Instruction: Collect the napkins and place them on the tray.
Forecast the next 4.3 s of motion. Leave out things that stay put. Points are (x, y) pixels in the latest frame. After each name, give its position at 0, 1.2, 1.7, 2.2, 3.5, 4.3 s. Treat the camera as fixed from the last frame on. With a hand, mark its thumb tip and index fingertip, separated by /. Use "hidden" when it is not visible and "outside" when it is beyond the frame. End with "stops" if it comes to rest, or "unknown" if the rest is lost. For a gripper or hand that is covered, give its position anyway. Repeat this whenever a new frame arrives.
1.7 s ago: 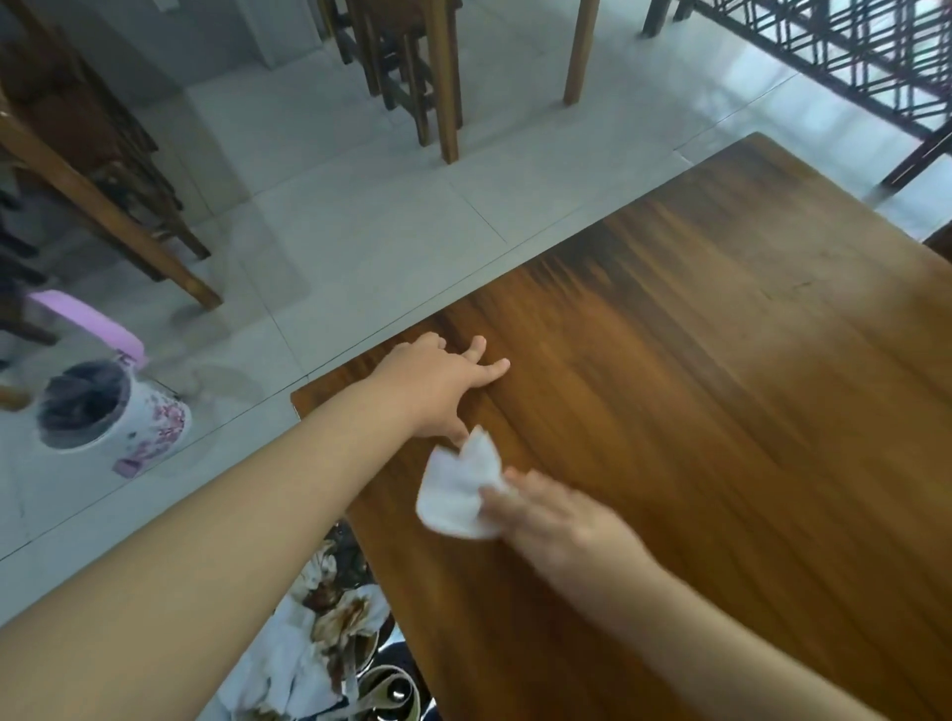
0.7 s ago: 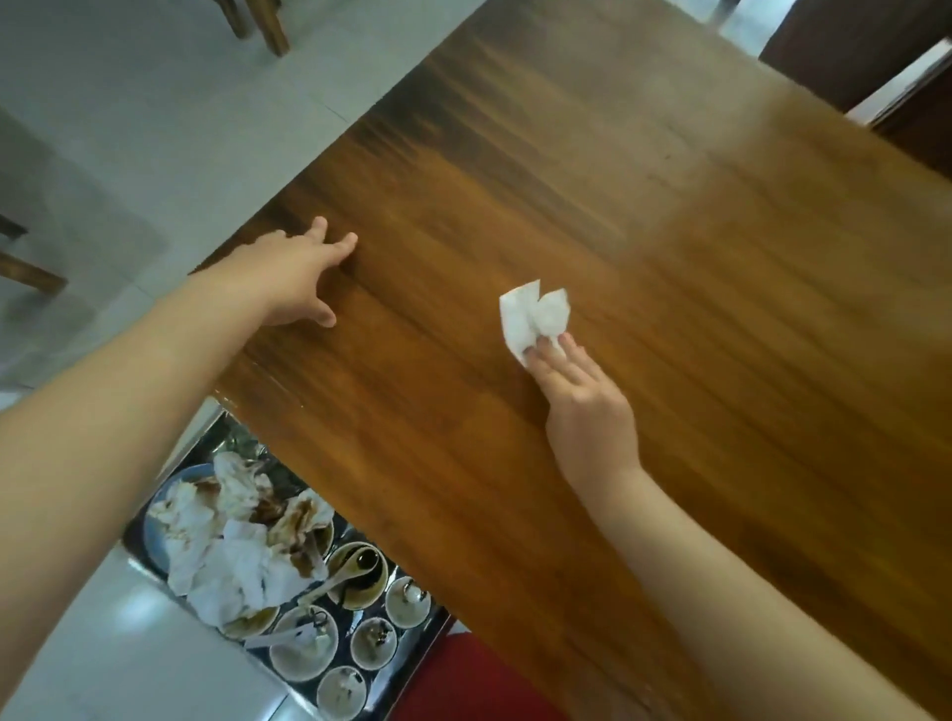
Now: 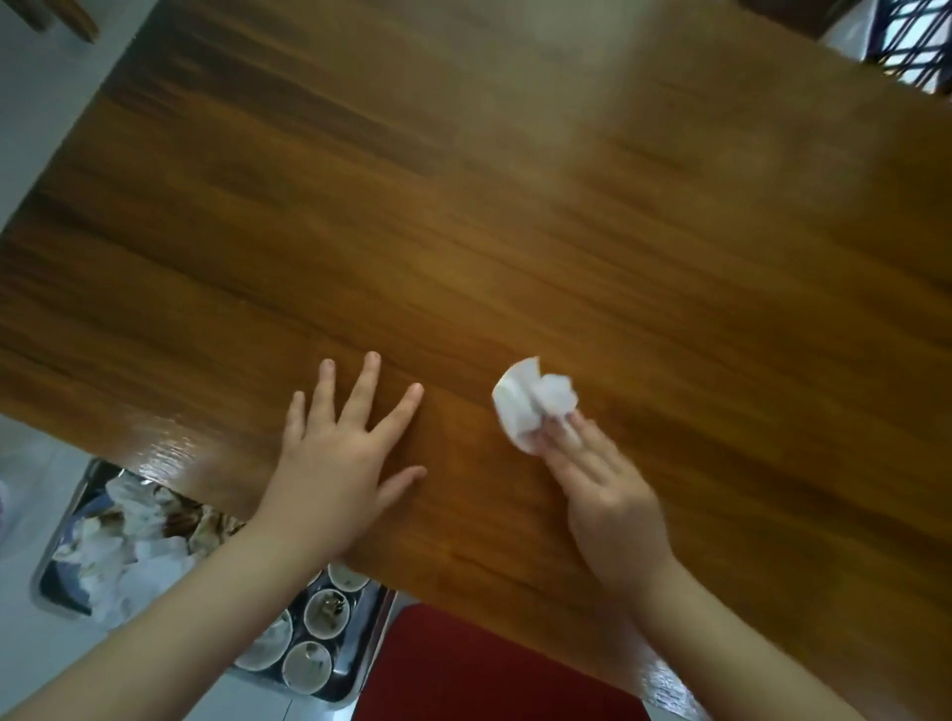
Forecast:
white paper napkin: (531, 401) (912, 233) (739, 390) (890, 318) (789, 367) (666, 510)
left hand: (409, 476)/(402, 395) (553, 464)/(560, 359) (498, 512)/(534, 388) (511, 483)/(486, 404) (537, 458)/(547, 358) (539, 466)/(551, 386)
right hand: (576, 448)/(545, 429) (920, 299)/(883, 257) (777, 423)/(746, 411) (893, 393)/(860, 357) (786, 450)/(763, 402) (661, 581)/(642, 529)

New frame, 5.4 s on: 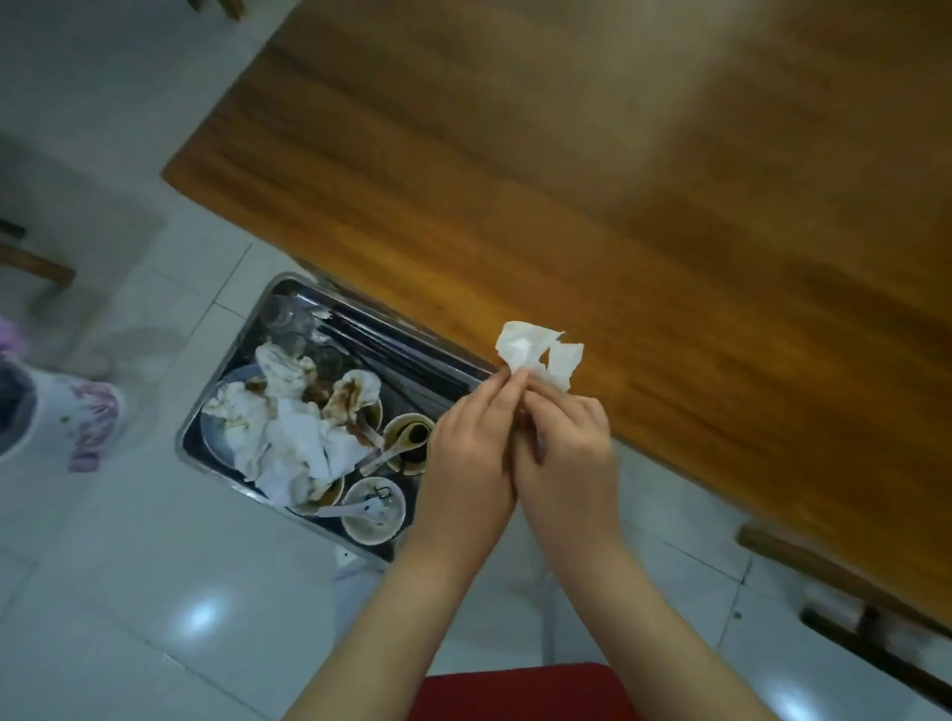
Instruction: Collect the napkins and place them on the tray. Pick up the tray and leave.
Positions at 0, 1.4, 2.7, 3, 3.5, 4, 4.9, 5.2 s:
white paper napkin: (535, 352) (273, 383) (273, 383) (273, 383) (301, 373) (303, 376) (217, 421) (101, 488)
metal tray of dirty dishes and used napkins: (350, 421) (350, 421) (350, 421) (350, 421) (352, 417) (350, 418) (295, 473) (230, 532)
left hand: (521, 424)/(521, 369) (234, 447)/(252, 434) (201, 330)/(207, 312) (214, 335)/(227, 347) (223, 351)/(231, 352) (221, 359)/(232, 345) (149, 381)/(161, 368) (63, 400)/(69, 398)
right hand: (524, 418)/(517, 383) (360, 462)/(364, 446) (461, 470)/(487, 466) (484, 475)/(520, 485) (488, 480)/(501, 480) (485, 481)/(497, 484) (474, 551)/(480, 556) (459, 651)/(467, 654)

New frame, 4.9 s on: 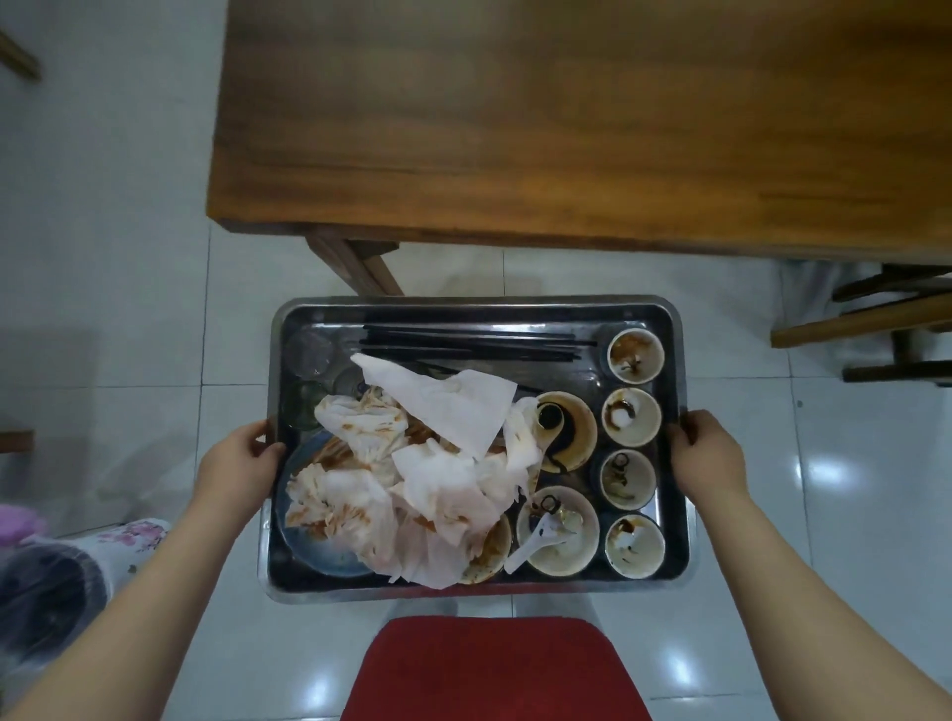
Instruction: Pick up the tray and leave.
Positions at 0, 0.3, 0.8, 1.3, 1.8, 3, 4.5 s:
white paper napkin: (451, 404) (486, 479) outside hidden hidden hidden outside
metal tray of dirty dishes and used napkins: (478, 446) (492, 507) (666, 581) outside outside outside outside
left hand: (282, 439)/(276, 426) (245, 485)/(245, 483) (359, 466)/(358, 473) outside outside outside outside
right hand: (674, 423)/(675, 427) (750, 491)/(749, 493) outside outside outside outside outside

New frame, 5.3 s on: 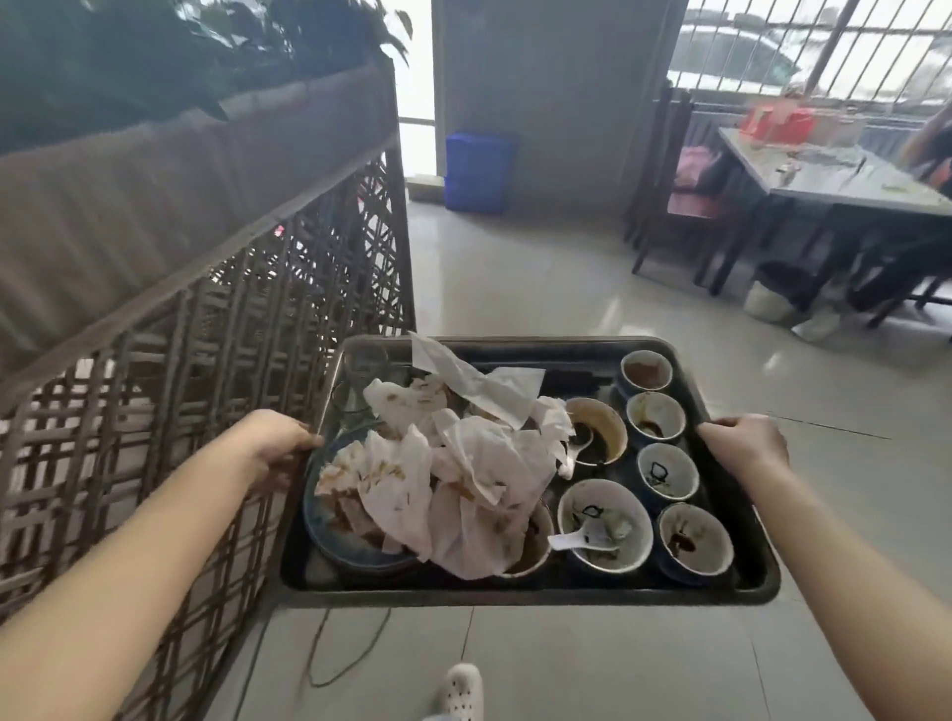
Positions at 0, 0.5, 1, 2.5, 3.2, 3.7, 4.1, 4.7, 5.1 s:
white paper napkin: (486, 385) (505, 250) (525, 188) (464, 109) (443, 85) (439, 86) (448, 87) (464, 90) (467, 96)
metal tray of dirty dishes and used napkins: (521, 465) (521, 298) (540, 220) (474, 126) (452, 101) (443, 98) (452, 98) (466, 98) (468, 102)
left hand: (322, 450)/(324, 450) (406, 279)/(408, 273) (456, 210)/(455, 208) (426, 120)/(422, 121) (412, 94)/(409, 96) (408, 90)/(405, 92) (419, 90)/(416, 91) (437, 92)/(434, 95) (441, 97)/(439, 100)
right hand: (702, 434)/(693, 436) (632, 283)/(630, 291) (617, 205)/(615, 212) (519, 120)/(518, 124) (491, 95)/(491, 99) (482, 98)/(481, 100) (488, 99)/(488, 103) (499, 98)/(498, 99) (502, 103)/(501, 105)

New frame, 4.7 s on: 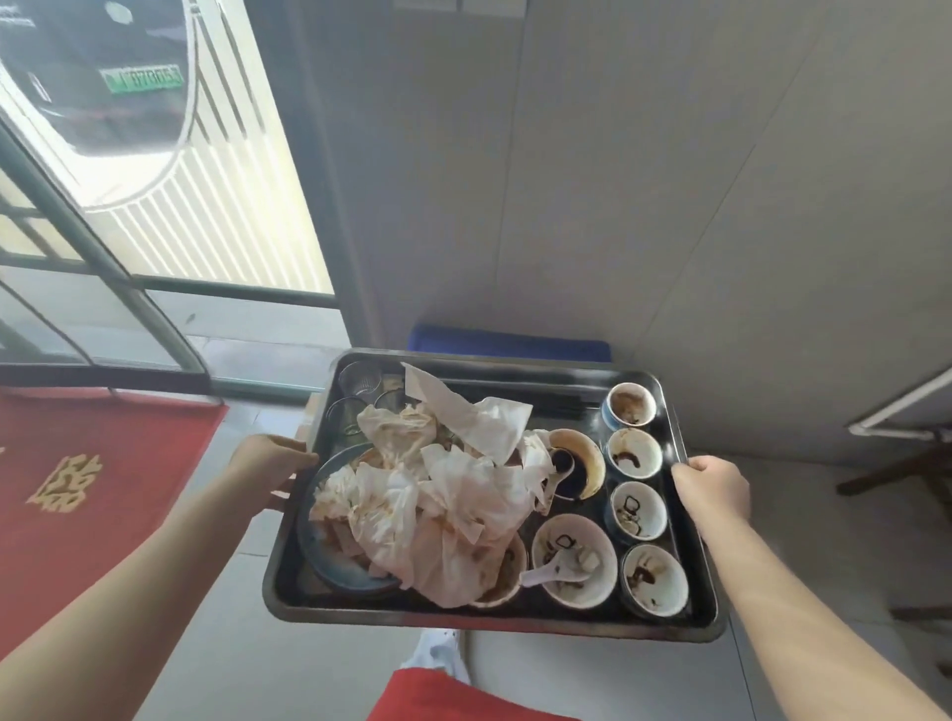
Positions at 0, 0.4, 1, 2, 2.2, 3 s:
white paper napkin: (476, 418) (474, 361) (491, 326) (488, 345) (490, 355) (493, 358)
metal tray of dirty dishes and used napkins: (495, 489) (488, 415) (508, 362) (506, 373) stops
left hand: (321, 463)/(310, 455) (349, 385)/(341, 384) (394, 343)/(385, 345) (406, 358)/(409, 356) (412, 363)/(412, 363) (418, 361)/(413, 367)
right hand: (683, 479)/(681, 493) (647, 413)/(645, 424) (639, 358)/(635, 365) (608, 371)/(605, 376) (606, 381)/(603, 384) (605, 379)/(603, 383)

